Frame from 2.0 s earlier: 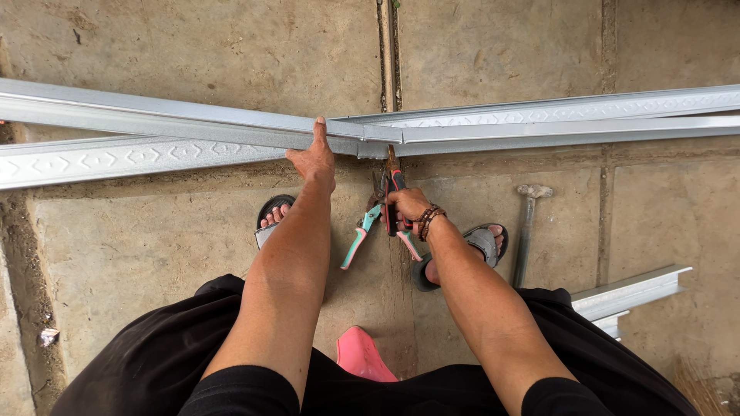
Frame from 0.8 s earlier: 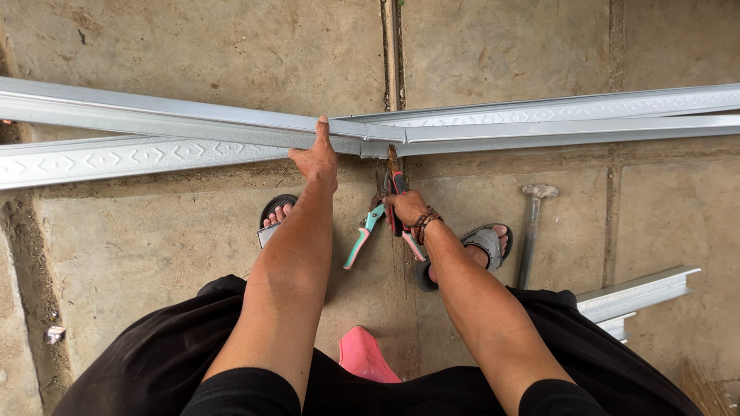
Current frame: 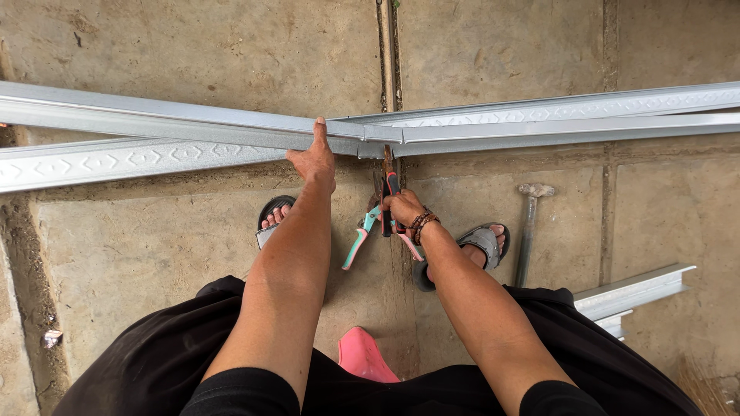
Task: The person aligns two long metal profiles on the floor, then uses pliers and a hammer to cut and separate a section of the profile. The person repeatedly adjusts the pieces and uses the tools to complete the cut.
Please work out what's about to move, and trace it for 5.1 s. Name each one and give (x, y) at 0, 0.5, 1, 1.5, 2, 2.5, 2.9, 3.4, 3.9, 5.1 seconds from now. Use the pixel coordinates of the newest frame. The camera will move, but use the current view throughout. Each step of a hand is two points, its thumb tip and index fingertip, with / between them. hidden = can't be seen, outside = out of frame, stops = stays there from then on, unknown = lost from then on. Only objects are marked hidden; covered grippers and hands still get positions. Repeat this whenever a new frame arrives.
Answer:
red and black pliers: (390, 185) (390, 186) (383, 188) (382, 186) (382, 187) (372, 187) (375, 188) (375, 187) (368, 188) (374, 191)
right hand: (384, 204)/(383, 203) (382, 201)/(380, 205) (379, 205)/(380, 203) (375, 201)/(372, 205) (375, 205)/(373, 205) (365, 205)/(367, 207) (368, 202)/(368, 205) (370, 207)/(370, 212) (362, 209)/(364, 207) (368, 210)/(368, 207)

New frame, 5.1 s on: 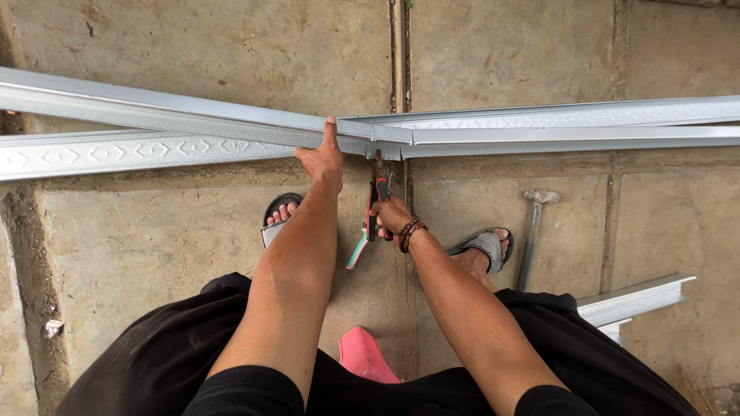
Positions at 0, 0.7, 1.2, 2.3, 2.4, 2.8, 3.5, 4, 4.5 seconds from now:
red and black pliers: (379, 190) (381, 188) (382, 188) (376, 189) (375, 186) (373, 186) (389, 206) (429, 211) (420, 205)
left hand: (332, 118)/(299, 148) (333, 119)/(299, 148) (332, 119)/(298, 149) (332, 117)/(299, 148) (332, 118)/(299, 148) (331, 117)/(297, 148) (329, 113)/(301, 141) (331, 114)/(274, 138) (353, 119)/(308, 94)
right hand: (373, 209)/(373, 206) (373, 206)/(374, 206) (375, 206)/(376, 205) (371, 207)/(370, 208) (369, 206)/(370, 207) (368, 202)/(366, 205) (387, 226)/(386, 229) (421, 224)/(420, 226) (409, 217)/(411, 224)

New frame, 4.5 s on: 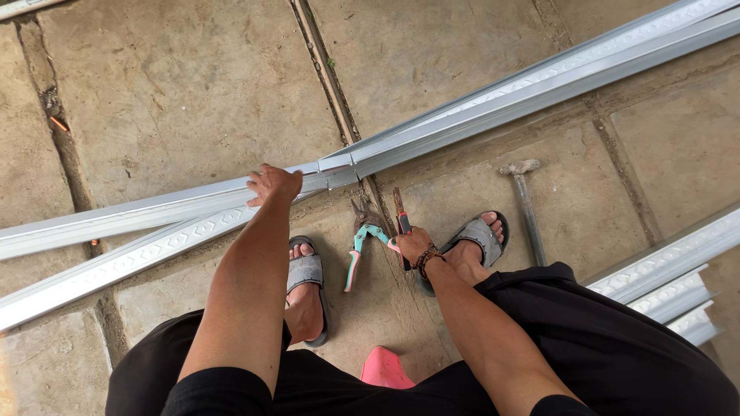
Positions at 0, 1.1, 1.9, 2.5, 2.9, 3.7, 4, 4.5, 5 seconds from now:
red and black pliers: (404, 223) (374, 197) (373, 193) (373, 191) (372, 193) (371, 192) (369, 192) stops
left hand: (302, 174)/(263, 169) (327, 194)/(314, 165) (317, 192)/(313, 168) (322, 196)/(314, 166) stops
right hand: (397, 238)/(403, 243) (370, 220)/(371, 216) (370, 213)/(373, 216) (363, 212)/(366, 216) (369, 212)/(368, 213) (368, 210)/(370, 211) stops

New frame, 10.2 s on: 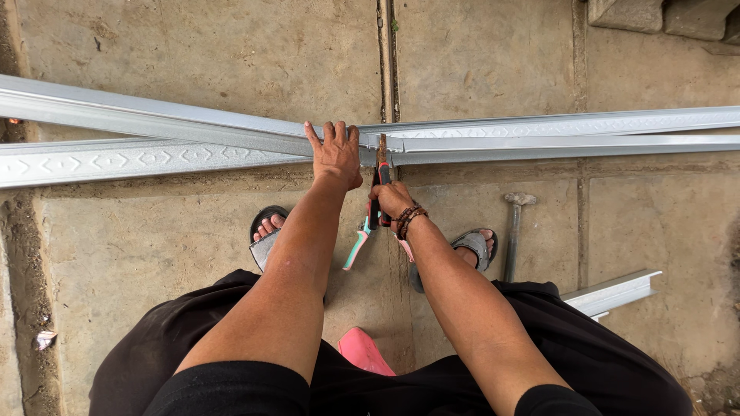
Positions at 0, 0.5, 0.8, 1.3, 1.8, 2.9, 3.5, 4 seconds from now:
right hand: (372, 193)/(373, 193) (372, 195)/(371, 198) (375, 198)/(373, 196) (366, 193)/(367, 194) (368, 194)/(366, 196) (364, 197)/(365, 197) (363, 194)/(360, 200) (376, 208)/(375, 207)

